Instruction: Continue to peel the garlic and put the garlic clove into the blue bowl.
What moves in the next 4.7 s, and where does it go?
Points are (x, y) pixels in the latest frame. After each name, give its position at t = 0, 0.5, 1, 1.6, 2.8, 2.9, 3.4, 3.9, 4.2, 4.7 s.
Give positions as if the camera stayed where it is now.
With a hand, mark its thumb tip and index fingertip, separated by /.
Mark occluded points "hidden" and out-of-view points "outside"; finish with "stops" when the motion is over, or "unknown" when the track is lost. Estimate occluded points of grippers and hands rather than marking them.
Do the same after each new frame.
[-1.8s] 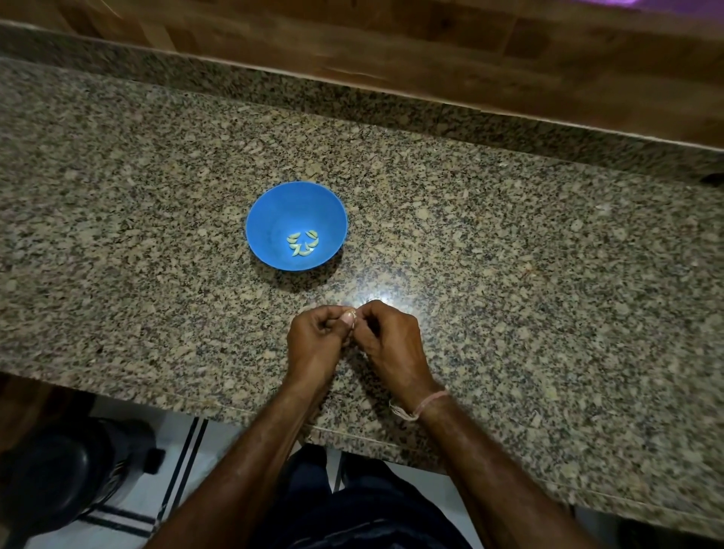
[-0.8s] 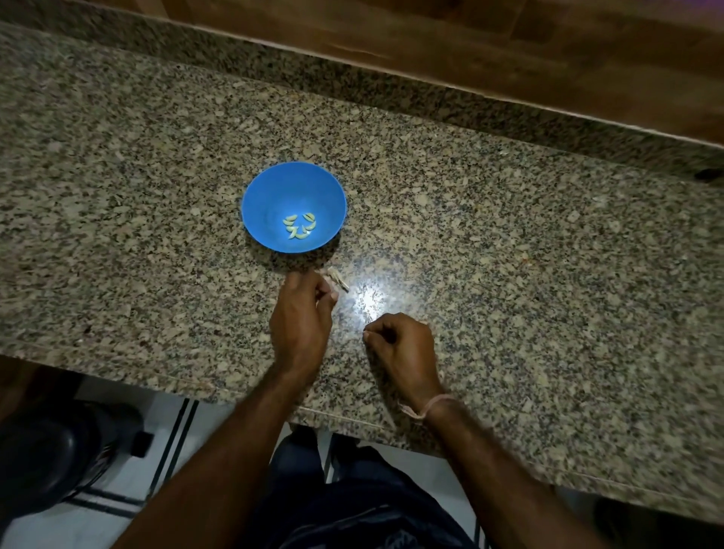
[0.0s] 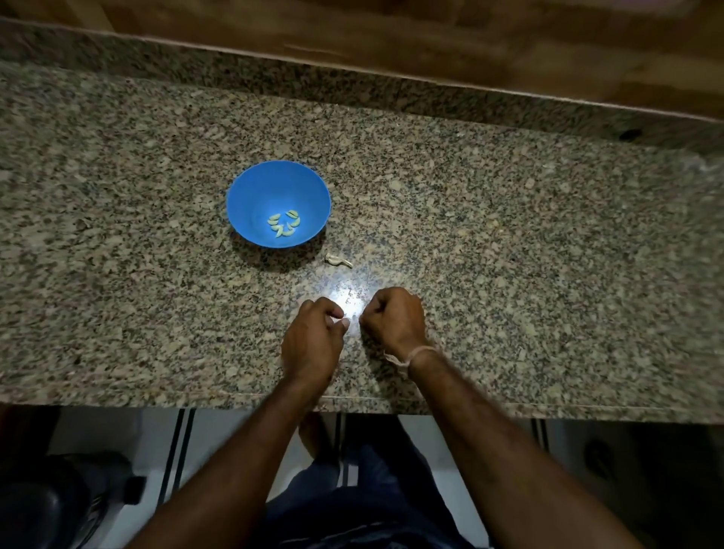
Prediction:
small garlic clove: (337, 321) (356, 311) (360, 300) (363, 297) (360, 295) (362, 295) (360, 300) stops
left hand: (344, 317)/(340, 317) (355, 312)/(354, 315) (353, 301)/(357, 296) (360, 300)/(363, 306) (355, 289)/(359, 297) (357, 290)/(359, 298) (353, 295)/(353, 309) stops
right hand: (369, 318)/(368, 322) (356, 310)/(359, 311) (364, 301)/(362, 297) (369, 300)/(365, 298) (370, 298)/(366, 301) (368, 296)/(369, 302) (367, 304)/(369, 310) (364, 307)/(362, 311) (367, 301)/(365, 306) (376, 300)/(370, 295)

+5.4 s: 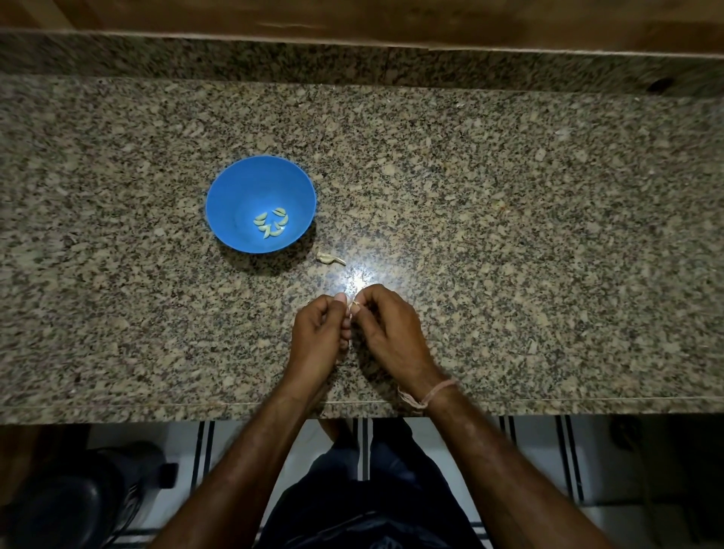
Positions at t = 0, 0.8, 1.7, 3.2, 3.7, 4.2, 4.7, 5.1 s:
left hand: (342, 293)/(351, 319) (349, 297)/(352, 323) (353, 300)/(359, 316) (348, 303)/(361, 314) (351, 302)/(357, 307) (349, 307)/(356, 304) (351, 306)/(357, 305) (346, 306)/(350, 305)
right hand: (355, 305)/(355, 310) (362, 305)/(361, 300) (362, 306)/(360, 312) (363, 301)/(357, 295) stops

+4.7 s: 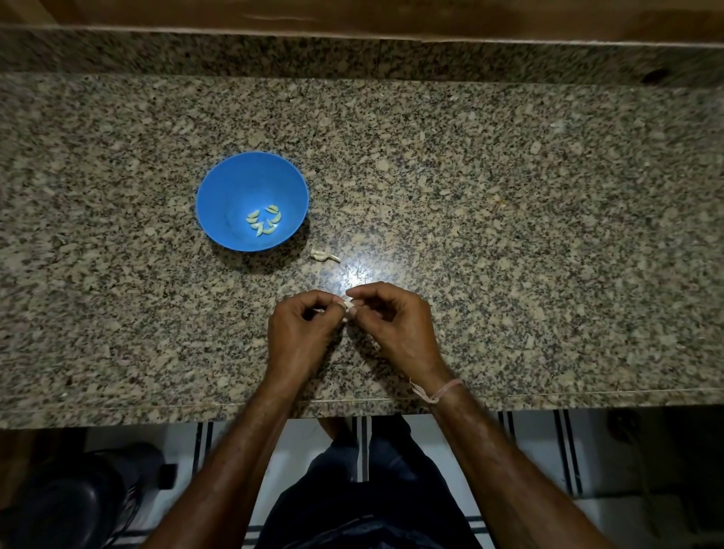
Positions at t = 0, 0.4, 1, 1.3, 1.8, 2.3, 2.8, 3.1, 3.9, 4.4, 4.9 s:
small garlic clove: (346, 304) (347, 306) (349, 300) (357, 302) (356, 302) (346, 307) (340, 306) (343, 302) (362, 301) (361, 307) (372, 308)
left hand: (345, 304)/(351, 303) (340, 304)/(345, 303) (342, 308)/(347, 307) (340, 301)/(343, 309) (350, 301)/(352, 301) (338, 296)/(338, 311) (330, 299)/(334, 324) (337, 304)/(337, 321) (356, 306)/(360, 303) (356, 307)/(355, 301) (365, 308)/(360, 305)
right hand: (358, 310)/(352, 293) (358, 309)/(351, 293) (361, 299)/(354, 293) (366, 300)/(358, 298) (364, 293)/(359, 301) (351, 300)/(349, 310) (345, 297)/(346, 320) (346, 294)/(347, 318) (366, 290)/(367, 312) (368, 298)/(372, 312) (374, 296)/(377, 311)

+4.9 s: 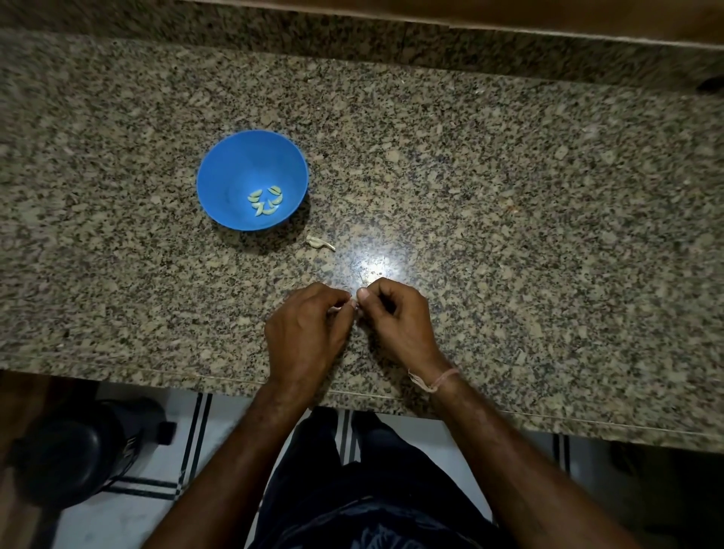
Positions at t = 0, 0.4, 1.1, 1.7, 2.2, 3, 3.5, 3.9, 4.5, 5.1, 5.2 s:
left hand: (348, 301)/(345, 297) (352, 303)/(350, 304) (350, 311)/(344, 319) (354, 311)/(358, 301) (347, 306)/(352, 297) (356, 302)/(356, 294) (359, 305)/(351, 306) (345, 302)/(350, 303) (347, 306)/(350, 316) (347, 305)/(351, 325) (351, 311)/(353, 322)
right hand: (360, 290)/(360, 306) (366, 295)/(365, 311) (361, 300)/(365, 319) (364, 294)/(362, 313) (362, 308)/(361, 304) (364, 305)/(365, 302) (364, 305)/(364, 303) (368, 303)/(365, 301) (360, 304)/(357, 312) (359, 298)/(364, 321) (360, 297)/(364, 317)

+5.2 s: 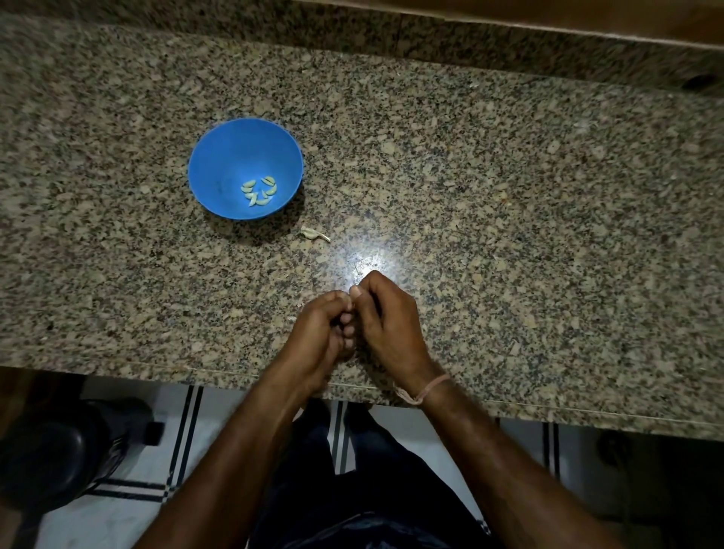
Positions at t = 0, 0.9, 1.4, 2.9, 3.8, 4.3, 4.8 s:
left hand: (347, 301)/(349, 311) (345, 291)/(343, 318) (344, 290)/(352, 312) (351, 298)/(351, 292) (345, 300)/(340, 303) (343, 294)/(350, 288) (350, 301)/(354, 291)

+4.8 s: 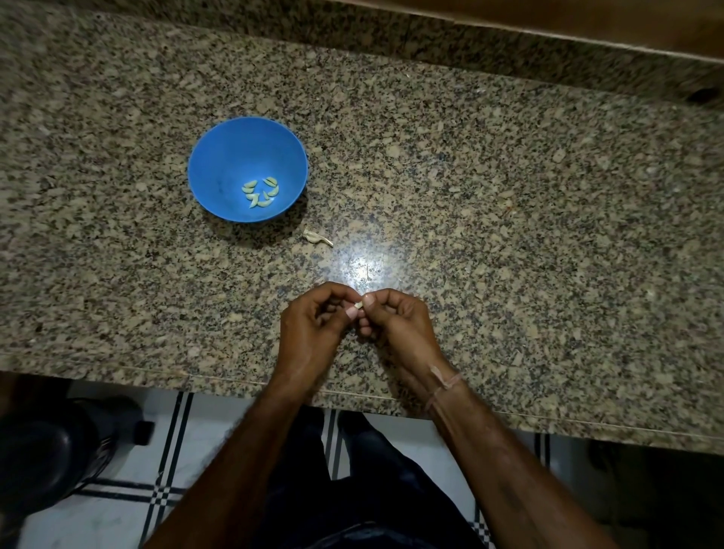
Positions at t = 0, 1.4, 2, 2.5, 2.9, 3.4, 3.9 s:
small garlic clove: (359, 304) (345, 306) (342, 300) (333, 300) (331, 293) (343, 282) (349, 278)
left hand: (354, 309)/(359, 299) (329, 310)/(338, 312) (338, 298)/(338, 298) (330, 296)/(325, 314) (325, 288)/(323, 310) (338, 282)/(333, 306) (338, 276)/(344, 276)
right hand: (362, 300)/(359, 307) (345, 298)/(341, 308) (351, 296)/(348, 298) (339, 292)/(337, 303) (340, 286)/(334, 311) (353, 275)/(347, 306) (352, 267)/(357, 295)

